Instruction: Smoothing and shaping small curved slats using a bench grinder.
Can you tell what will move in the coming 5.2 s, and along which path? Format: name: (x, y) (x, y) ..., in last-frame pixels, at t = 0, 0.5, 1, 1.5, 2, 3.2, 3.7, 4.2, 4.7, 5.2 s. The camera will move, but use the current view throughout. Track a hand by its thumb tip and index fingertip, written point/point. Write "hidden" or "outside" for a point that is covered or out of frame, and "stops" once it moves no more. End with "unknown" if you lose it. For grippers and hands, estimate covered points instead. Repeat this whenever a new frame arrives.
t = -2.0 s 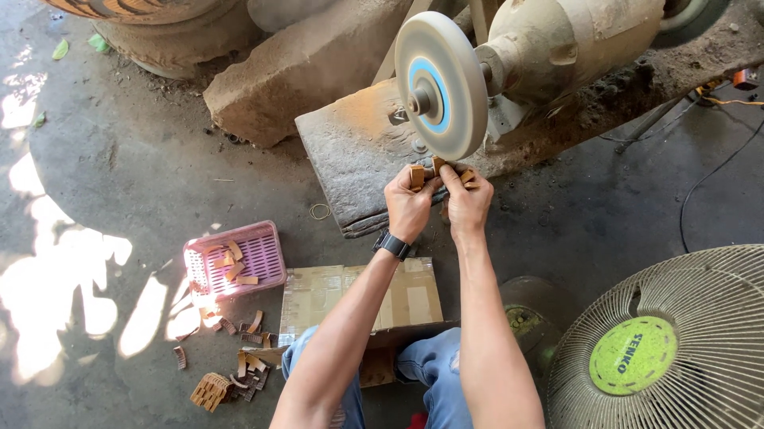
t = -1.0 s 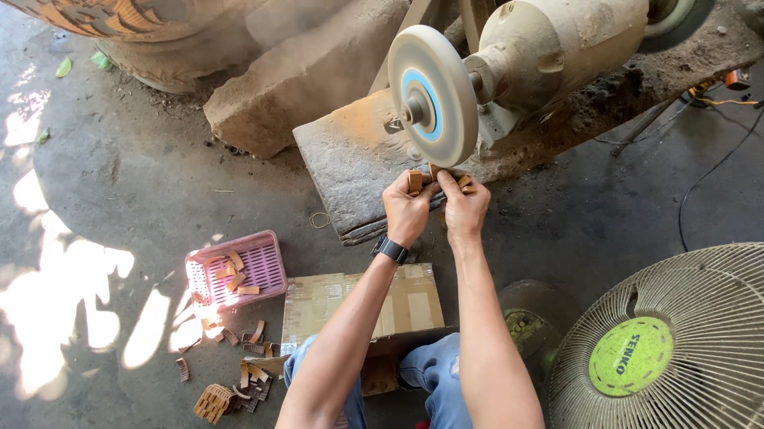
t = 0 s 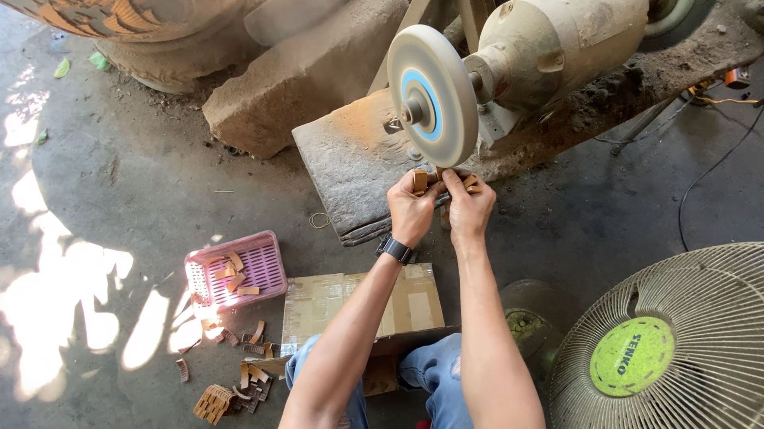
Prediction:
small curved wooden slat: (441, 173) (438, 172) (434, 179) (434, 165) (437, 171) (437, 175) (429, 173) (431, 178) (438, 173) (423, 167)
small curved wooden slat: (420, 181) (418, 182) (402, 186) (400, 177) (410, 176) (411, 175) (403, 183) (403, 187) (404, 179) (394, 174)
left hand: (442, 181)/(438, 179) (442, 182)/(436, 180) (424, 191)/(416, 182) (423, 171)/(421, 173) (436, 172)/(436, 176) (434, 175)/(429, 177) (425, 183)/(420, 190) (429, 194)/(422, 188) (425, 178)/(427, 181) (415, 175)/(413, 180)
right hand: (449, 170)/(449, 171) (447, 170)/(446, 172) (433, 180)/(434, 187) (442, 168)/(443, 171) (455, 165)/(455, 170) (443, 178)/(442, 173) (435, 185)/(435, 180) (435, 181)/(435, 182) (448, 184)/(449, 181) (435, 168)/(434, 173)

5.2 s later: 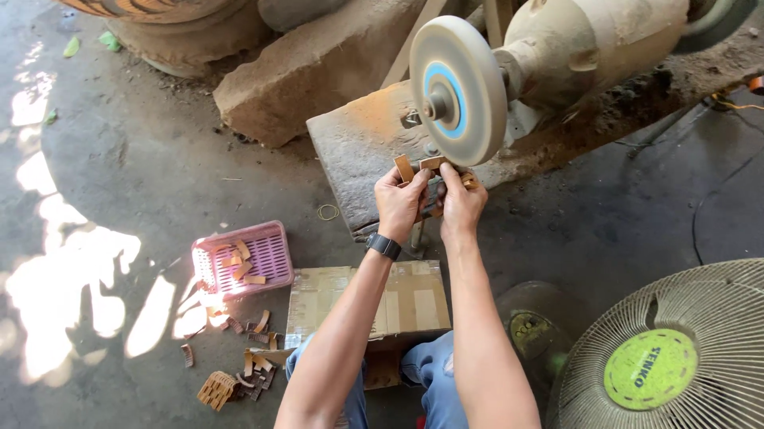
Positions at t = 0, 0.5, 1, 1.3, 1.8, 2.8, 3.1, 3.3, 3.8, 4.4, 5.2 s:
small curved wooden slat: (433, 162) (455, 170) (446, 172) (445, 170) (451, 174) hidden hidden hidden hidden hidden hidden
small curved wooden slat: (403, 168) (427, 168) (421, 174) (417, 177) (423, 182) (460, 184) (455, 172) stops
bunch of curved wooden slats: (469, 180) (487, 179) (478, 184) (473, 185) (481, 187) (495, 186) (490, 186) (489, 182) stops
left hand: (425, 170)/(422, 175) (451, 171)/(446, 176) (444, 175)/(439, 179) (440, 180)/(432, 184) (444, 182)/(439, 185) (454, 201)/(445, 195) (456, 187)/(453, 181) (456, 182)/(449, 180) stops
right hand: (445, 163)/(444, 169) (461, 171)/(457, 165) (454, 178)/(453, 165) (453, 179)/(450, 170) (457, 179)/(457, 174) (462, 181)/(462, 177) (463, 177)/(463, 174) (460, 173)/(461, 171) stops

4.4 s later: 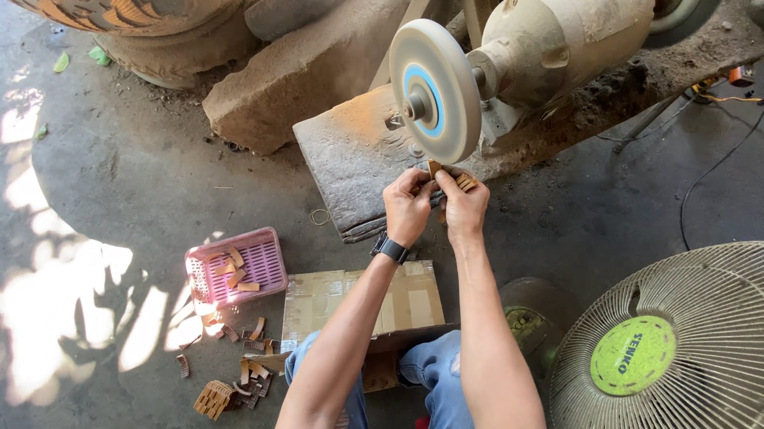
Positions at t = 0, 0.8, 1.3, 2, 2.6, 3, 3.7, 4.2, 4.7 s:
small curved wooden slat: (434, 169) (438, 171) (438, 171) (441, 171) (441, 172) (420, 183) (431, 172) (438, 174) (427, 174)
bunch of curved wooden slats: (464, 182) (469, 182) (471, 182) (472, 183) (475, 181) (447, 191) (464, 186) (471, 187) (461, 184)
left hand: (433, 181)/(430, 179) (436, 181)/(433, 180) (437, 182)/(435, 179) (438, 182)/(437, 178) (441, 181)/(439, 178) (419, 192)/(415, 188) (422, 182)/(424, 183) (428, 173)/(432, 181) (424, 182)/(418, 184)
right hand: (440, 172)/(439, 171) (443, 172)/(443, 170) (445, 171)/(445, 171) (447, 170)/(446, 169) (448, 169)/(448, 169) (422, 183)/(423, 183) (439, 172)/(440, 178) (448, 166)/(450, 166) (438, 176)/(436, 174)

